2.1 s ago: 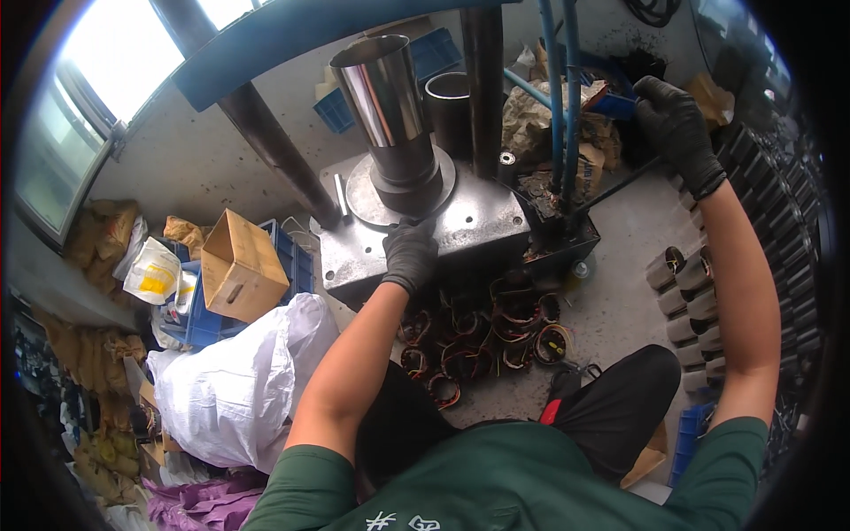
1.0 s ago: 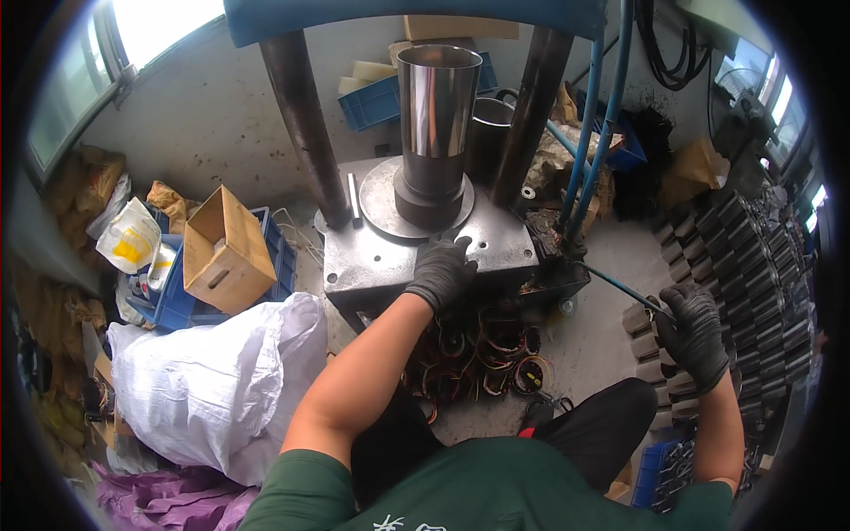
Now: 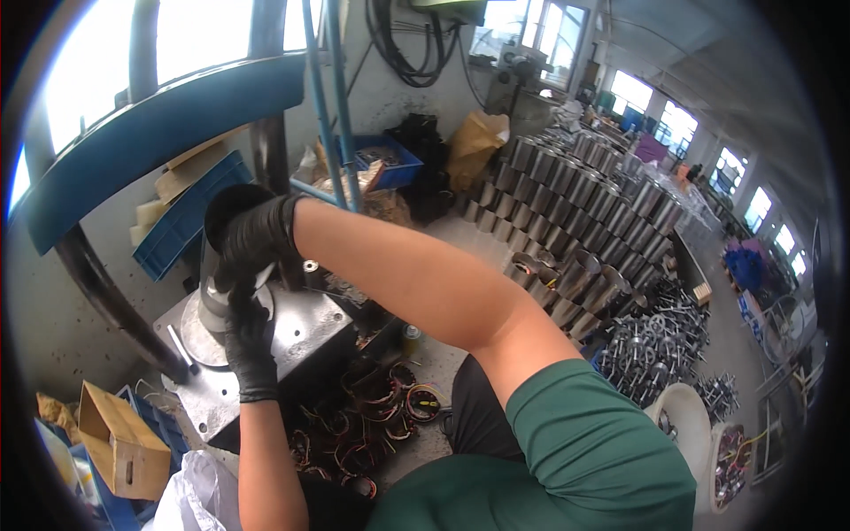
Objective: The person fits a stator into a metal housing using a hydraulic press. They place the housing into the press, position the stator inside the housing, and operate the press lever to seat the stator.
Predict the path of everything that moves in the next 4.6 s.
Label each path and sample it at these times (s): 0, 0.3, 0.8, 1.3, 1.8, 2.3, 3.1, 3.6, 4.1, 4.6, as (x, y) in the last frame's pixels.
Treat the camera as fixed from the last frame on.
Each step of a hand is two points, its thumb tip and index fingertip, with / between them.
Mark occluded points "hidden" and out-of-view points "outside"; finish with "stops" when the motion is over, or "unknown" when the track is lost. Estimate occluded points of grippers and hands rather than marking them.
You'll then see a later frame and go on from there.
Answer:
shiny steel cylindrical housing: (239, 226) (321, 332) (316, 353) (327, 348) (348, 356) (380, 352) (346, 360) (441, 374) (567, 267) (543, 266)
dark steel fixture sleeve: (220, 289) (263, 296) (279, 316) (295, 302) (297, 319) (305, 314) (293, 320) (297, 333) (305, 333) (278, 348)
left hand: (261, 314)/(253, 294) (262, 324)/(255, 315) (276, 284)/(267, 284) (291, 278)/(274, 280) (278, 275)/(265, 278) (275, 304)/(261, 279) (281, 275)/(271, 284) (250, 294)/(250, 285) (250, 293)/(247, 294) (241, 298)/(239, 299)
right hand: (225, 294)/(231, 279) (337, 372)/(327, 367) (336, 373)/(330, 379) (361, 370)/(354, 370) (361, 401)/(346, 397) (419, 355)/(375, 344) (386, 349)/(369, 352) (442, 350)/(433, 356) (524, 283)/(530, 283) (536, 243)/(545, 245)

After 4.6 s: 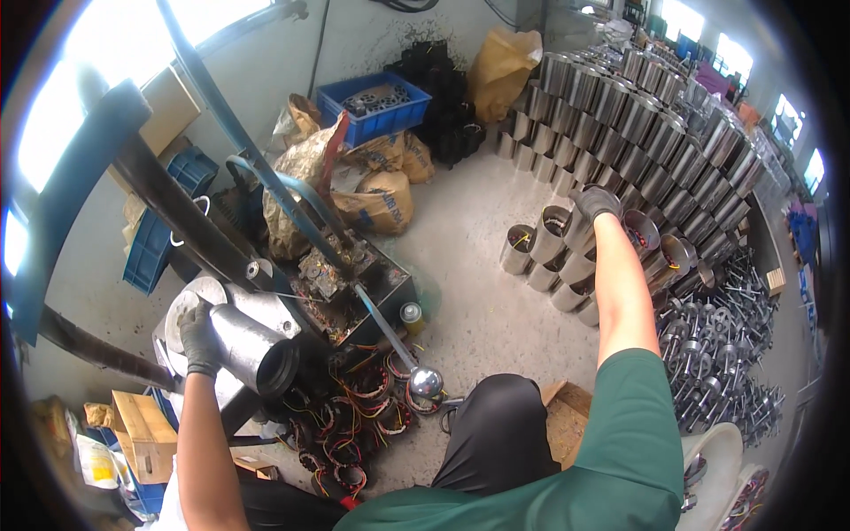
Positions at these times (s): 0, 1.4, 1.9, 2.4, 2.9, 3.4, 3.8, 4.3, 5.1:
dark steel fixture sleeve: (250, 349) (269, 319) (204, 262) (183, 271) (167, 288) (152, 311) stops
wound stator with colored wires: hidden hidden hidden hidden hidden hidden hidden (324, 419) (245, 359)
left hand: (203, 307)/(206, 306) (239, 327)/(267, 327) (177, 316)/(194, 276) (180, 313)/(200, 299) (149, 365)/(163, 361) (155, 375)/(170, 367) (168, 373)/(183, 369) (182, 375)/(190, 369) (241, 375)/(237, 352)
right hand: (574, 194)/(587, 196) (244, 341)/(245, 336) (195, 311)/(182, 305) (156, 310)/(161, 289) (130, 279)/(137, 277) (351, 449)/(333, 449) (331, 462)/(321, 453) (324, 417)/(317, 397) (250, 385)/(258, 338)

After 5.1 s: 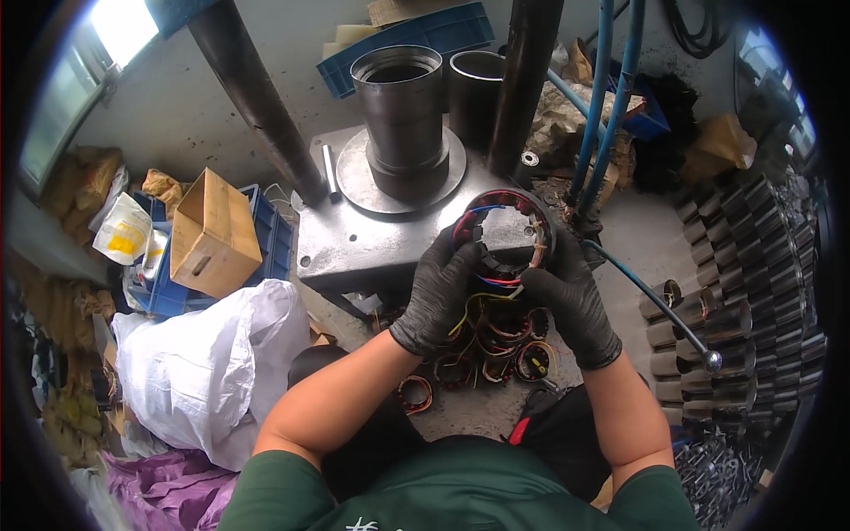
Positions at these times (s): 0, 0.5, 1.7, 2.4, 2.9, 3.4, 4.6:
wound stator with colored wires: (505, 238) (548, 219) (527, 247) (519, 250) (487, 255) (499, 279) (501, 282)
left hand: (478, 249)/(479, 222) (462, 267)/(478, 228) (508, 258)/(513, 228) (514, 258)/(491, 209) (479, 251)/(477, 221) (495, 265)/(490, 235) (485, 277)/(487, 245)
right hand: (526, 271)/(531, 228) (558, 246)/(546, 227) (535, 271)/(523, 250) (528, 279)/(511, 250) (520, 265)/(509, 230) (517, 265)/(502, 249) (505, 282)/(522, 247)

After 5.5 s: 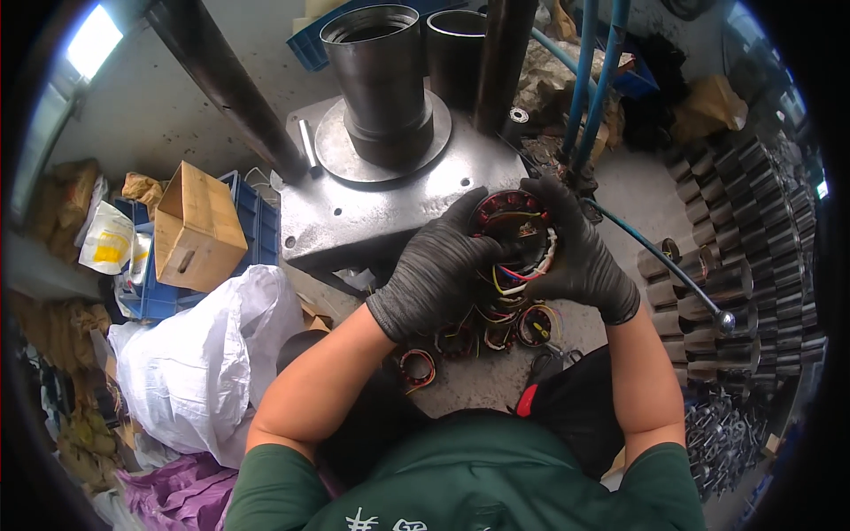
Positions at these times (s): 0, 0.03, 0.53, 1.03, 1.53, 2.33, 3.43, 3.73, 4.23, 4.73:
wound stator with colored wires: (513, 239) (509, 237) (506, 228) (407, 26) (360, 15) (367, 15) hidden hidden hidden hidden
purple woven sack: (179, 494) (179, 494) (179, 494) (179, 494) (179, 494) (179, 494) outside outside outside outside
left hand: (491, 265)/(508, 233) (487, 264)/(505, 237) (488, 275)/(500, 244) (407, 87)/(395, 55) (362, 35)/(351, 27) (364, 41)/(355, 34) (309, 462)/(307, 463) (301, 475)/(299, 476) (297, 473)/(295, 469) (316, 496)/(316, 486)
right hand: (521, 286)/(534, 177) (516, 303)/(528, 182) (494, 284)/(519, 191) (554, 199)/(562, 152) (486, 312)/(485, 279) (505, 276)/(490, 268) (590, 305)/(583, 304) (598, 287)/(586, 278) (604, 282)/(595, 268) (591, 305)/(580, 288)

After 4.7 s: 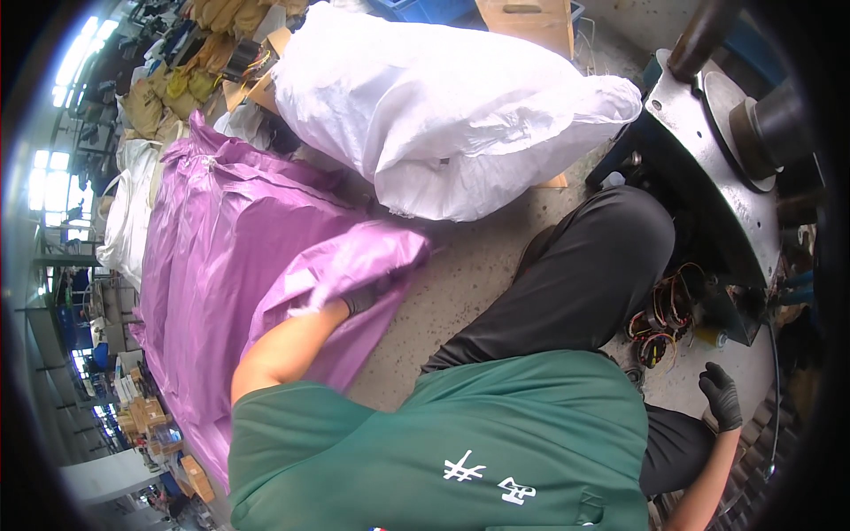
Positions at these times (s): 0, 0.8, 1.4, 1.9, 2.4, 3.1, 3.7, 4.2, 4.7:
shiny steel cylindrical housing: hidden (513, 236) (519, 228) (542, 228) (521, 243) (545, 227) (599, 198) (592, 221) (552, 226)
thin whitish wrapping bag: hidden (478, 246) (485, 244) (492, 248) (491, 244) (505, 227) (540, 212) (494, 258) (481, 250)
left hand: (379, 285)/(386, 277) (519, 258)/(500, 234) (527, 251)/(522, 241) (485, 243)/(483, 230) (500, 247)/(483, 219) (505, 244)/(490, 212) (528, 207)/(516, 179) (489, 247)/(486, 244) (464, 192)/(459, 187)
right hand: (702, 382)/(706, 365) (700, 388)/(704, 369) (706, 382)/(710, 365) (707, 387)/(711, 370) (712, 385)/(717, 370) (714, 392)/(719, 379) (708, 402)/(713, 390) (713, 397)/(717, 383) (734, 331)/(739, 305)

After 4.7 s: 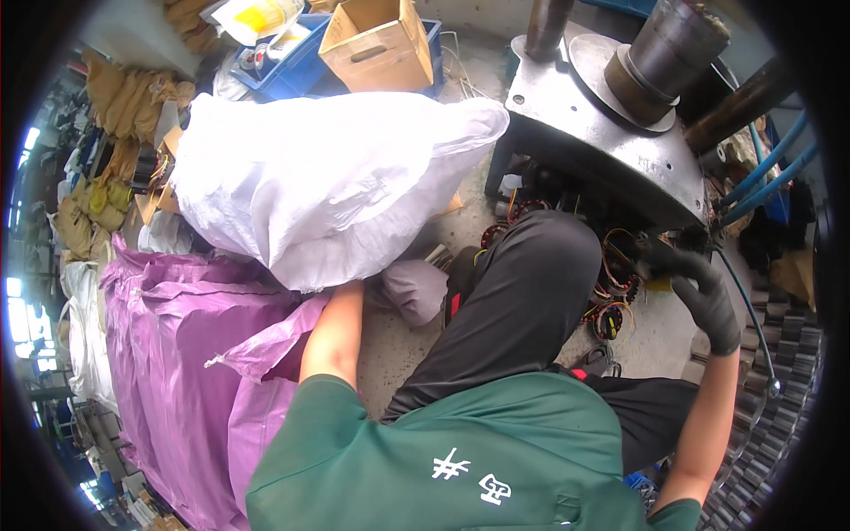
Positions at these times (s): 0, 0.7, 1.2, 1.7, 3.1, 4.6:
press lever with ball knob: (754, 316) (754, 316) (754, 316) (754, 316) (754, 316) (785, 271)
shiny steel cylindrical housing: (422, 276) (423, 305) (423, 305) (423, 305) (434, 303) hidden
thin whitish wrapping bag: (409, 292) (406, 348) (395, 267) (396, 164) (370, 197) hidden
white woven sack: (329, 183) (324, 184) (301, 179) (307, 172) (335, 167) (335, 167)
left hand: (374, 244)/(369, 241) (387, 292)/(381, 290) (342, 224)/(360, 209) (376, 178)/(391, 156) (441, 289)/(430, 272) unknown
right hand: (675, 282)/(671, 255) (463, 147)/(475, 105) (405, 124)/(409, 132) (445, 91)/(418, 110) (774, 381)/(788, 366) unknown

